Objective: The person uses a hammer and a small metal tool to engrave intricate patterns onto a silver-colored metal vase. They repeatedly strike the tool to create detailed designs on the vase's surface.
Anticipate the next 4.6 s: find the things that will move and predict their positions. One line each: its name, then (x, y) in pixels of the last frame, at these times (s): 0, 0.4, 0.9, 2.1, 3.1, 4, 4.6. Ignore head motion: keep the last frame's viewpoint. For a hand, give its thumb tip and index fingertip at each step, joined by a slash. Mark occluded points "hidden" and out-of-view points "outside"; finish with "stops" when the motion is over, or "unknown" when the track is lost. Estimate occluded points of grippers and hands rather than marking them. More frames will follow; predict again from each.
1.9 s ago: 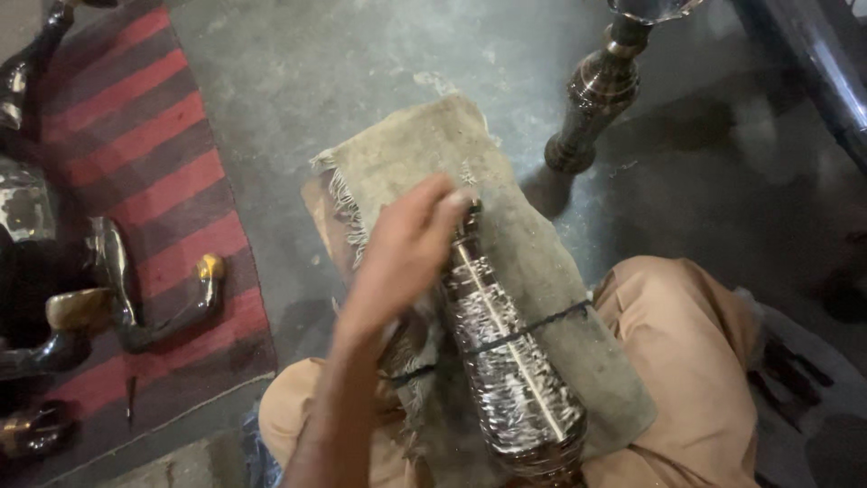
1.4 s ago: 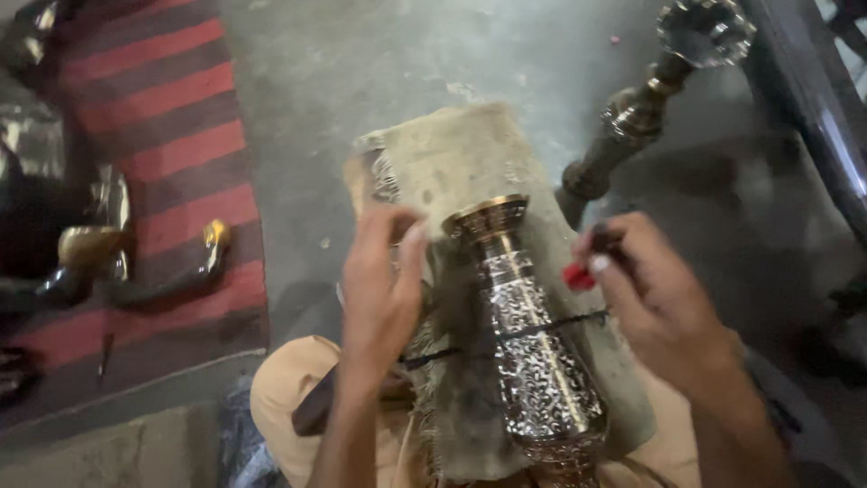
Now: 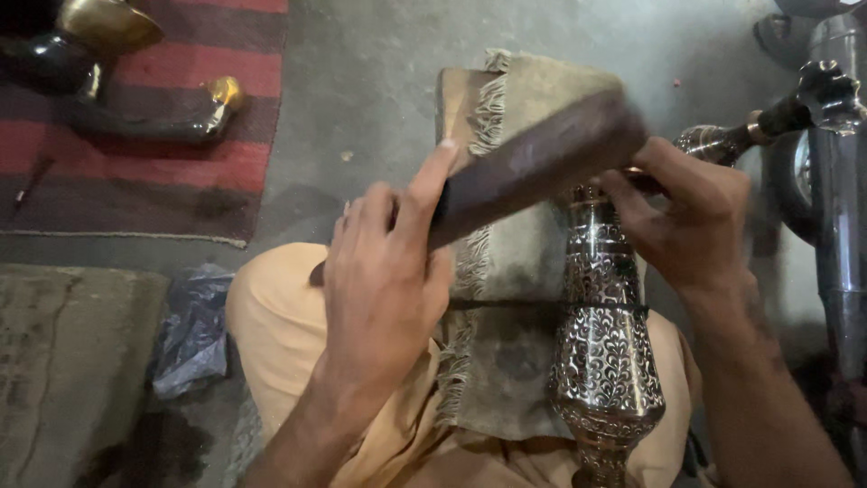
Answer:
dark wooden mallet stick: (488, 187) (468, 172) (512, 162) (470, 173) (534, 136) (516, 145) (505, 150)
left hand: (427, 241)/(448, 149) (424, 211)/(448, 126) (446, 198)/(476, 113) (430, 205)/(462, 130) (450, 186)/(491, 86) (457, 155)/(518, 79) (437, 169)/(499, 100)
right hand: (599, 166)/(607, 147) (611, 159)/(614, 144) (613, 159)/(617, 141) (615, 158)/(617, 140) (620, 149)/(638, 150) (627, 158)/(634, 138) (618, 154)/(628, 148)

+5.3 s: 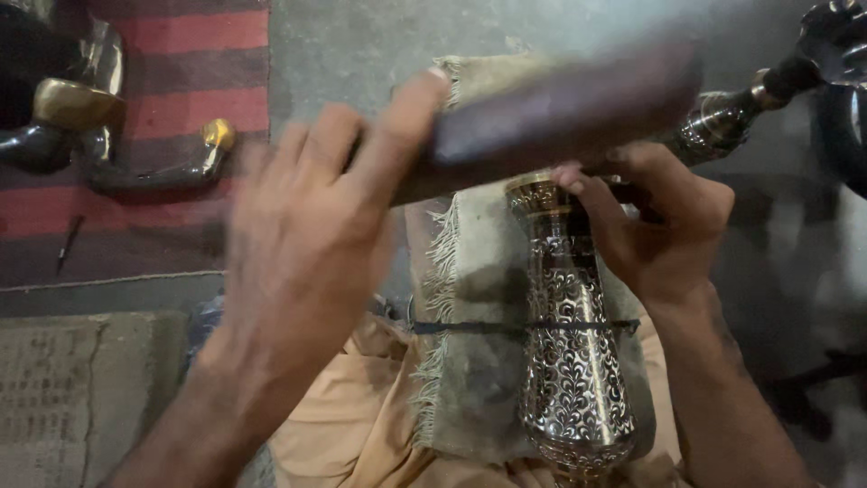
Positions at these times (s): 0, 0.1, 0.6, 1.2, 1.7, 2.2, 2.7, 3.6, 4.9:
dark wooden mallet stick: (467, 146) (382, 160) (482, 127) (398, 152) (402, 143) (427, 166) (410, 125) (423, 122) (492, 124)
small metal engraving chisel: (604, 160) (604, 159) (606, 153) hidden hidden (623, 153) hidden hidden (639, 156)
left hand: (385, 177)/(435, 91) (384, 143)/(443, 71) (386, 197)/(411, 82) (402, 147)/(441, 82) (396, 133)/(451, 68) (454, 245)/(426, 158) (428, 97)/(515, 23) (415, 103)/(501, 39) (409, 198)/(469, 60)
right hand: (579, 175)/(591, 153) (581, 170)/(592, 150) (569, 155)/(589, 153) (581, 169)/(592, 147) (575, 168)/(581, 145) (595, 165)/(605, 152) (585, 172)/(598, 151) (585, 166)/(599, 149) (607, 165)/(612, 154)

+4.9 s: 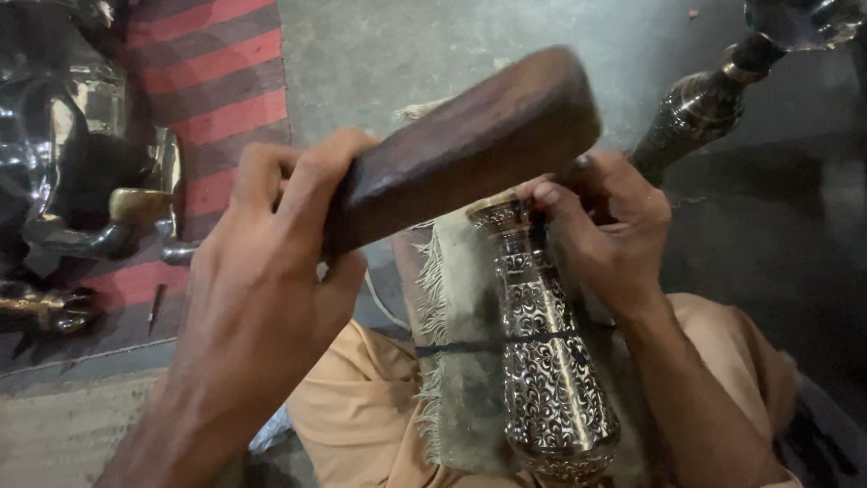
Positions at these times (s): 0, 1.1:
dark wooden mallet stick: (400, 179) (428, 175)
left hand: (348, 249)/(357, 139) (351, 202)/(401, 116)

